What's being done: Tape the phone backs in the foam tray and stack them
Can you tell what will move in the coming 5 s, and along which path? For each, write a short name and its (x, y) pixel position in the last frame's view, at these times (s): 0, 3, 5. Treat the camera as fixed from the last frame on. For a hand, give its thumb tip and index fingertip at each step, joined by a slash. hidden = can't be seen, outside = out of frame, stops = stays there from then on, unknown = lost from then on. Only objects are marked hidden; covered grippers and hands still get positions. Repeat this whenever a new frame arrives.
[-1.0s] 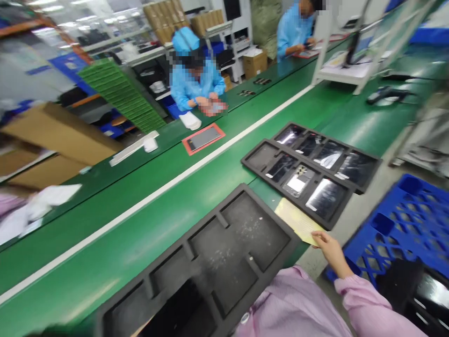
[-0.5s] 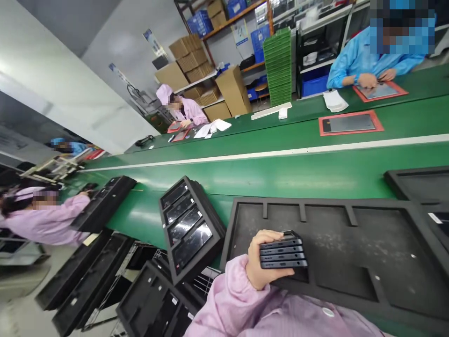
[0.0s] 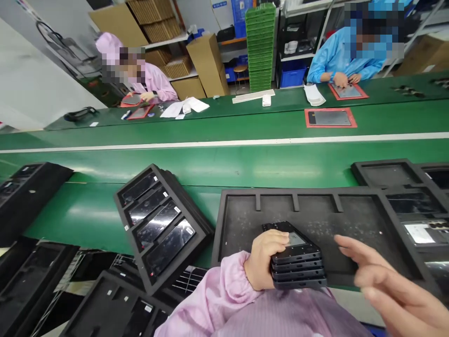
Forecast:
left hand: (302, 289)/(287, 249) (289, 278)/(280, 248) unknown

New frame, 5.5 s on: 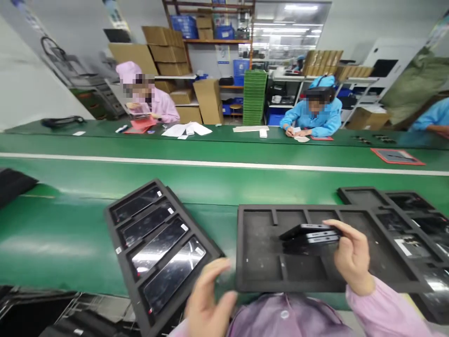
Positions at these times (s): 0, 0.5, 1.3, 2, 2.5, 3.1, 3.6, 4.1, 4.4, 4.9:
stack of dark phones: (310, 238) (327, 253) (327, 255) (327, 252) (325, 248) (324, 249) (325, 246) (326, 251) (325, 252) (330, 255)
left hand: (224, 292)/(218, 269) (321, 263)/(319, 245) (316, 264)/(319, 251) (317, 263)/(318, 248) (319, 258)/(318, 244) (315, 260)/(317, 243) (319, 261)/(319, 242) (320, 262)/(316, 250) (311, 259)/(312, 240) (307, 259)/(317, 246)
right hand: (341, 233)/(329, 225) (348, 264)/(336, 244) (355, 274)/(339, 257) (349, 265)/(337, 248) (349, 259)/(336, 243) (348, 259)/(335, 241) (353, 263)/(336, 242) (349, 262)/(337, 246) (346, 259)/(336, 243) (354, 265)/(341, 247)

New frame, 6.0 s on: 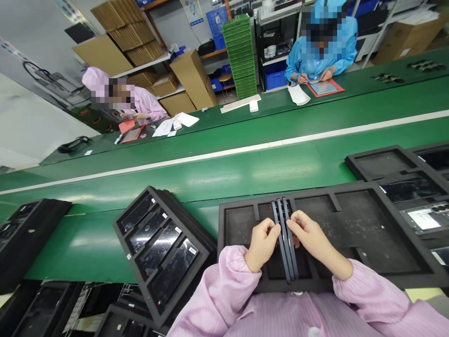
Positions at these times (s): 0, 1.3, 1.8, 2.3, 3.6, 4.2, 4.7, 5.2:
stack of dark phones: (286, 240) (288, 240) (283, 212) (294, 245) (305, 288) (301, 279) (314, 281) (302, 278)
left hand: (281, 223)/(272, 234) (281, 208)/(274, 227) (279, 212)/(277, 222) (293, 252)/(280, 229) (307, 309)/(313, 273) (292, 265)/(294, 256) (302, 301)/(296, 271) (291, 283)/(295, 264)
right hand: (285, 220)/(293, 226) (280, 208)/(290, 218) (280, 207)/(293, 218) (288, 217)/(289, 197) outside (324, 270)/(311, 273) outside outside/(368, 316)

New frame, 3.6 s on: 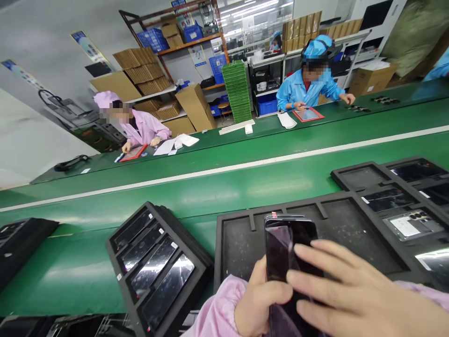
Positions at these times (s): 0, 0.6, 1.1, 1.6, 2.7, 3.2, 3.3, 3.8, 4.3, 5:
stack of dark phones: (291, 271) (288, 266) (298, 265) (291, 270) (300, 272) (323, 280) (315, 277) (307, 281) (302, 275) (269, 252)
dark phone with screen film: hidden hidden hidden hidden (353, 234) (363, 228) stops
left hand: (292, 286)/(298, 261) (281, 256)/(284, 250) (292, 291)/(287, 266) (281, 274)/(285, 260) (296, 290)/(305, 257) (312, 317)/(324, 274) (309, 317)/(322, 274) (300, 268)/(306, 258) (286, 247)/(290, 243) (273, 245)/(271, 238)
right hand: (322, 322)/(303, 313) (304, 253)/(295, 258) (304, 303)/(280, 309) (340, 304)/(329, 273) (361, 225)/(361, 226) (325, 231)/(315, 235) (332, 256)/(321, 266) (334, 307)/(309, 297) (310, 226)/(313, 231) (329, 222)/(322, 218)

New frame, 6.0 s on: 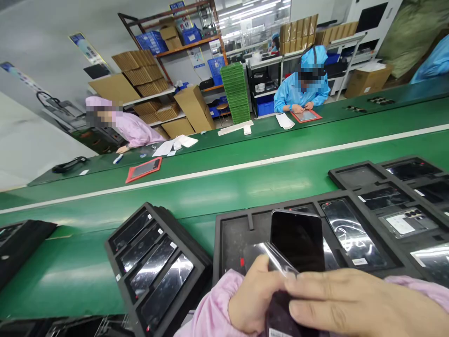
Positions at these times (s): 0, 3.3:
stack of dark phones: (296, 267) (286, 227)
gray phone with white back label: (408, 222) outside
left hand: (301, 272)/(300, 269) (323, 241)/(316, 229)
right hand: outside (441, 198)/(433, 203)

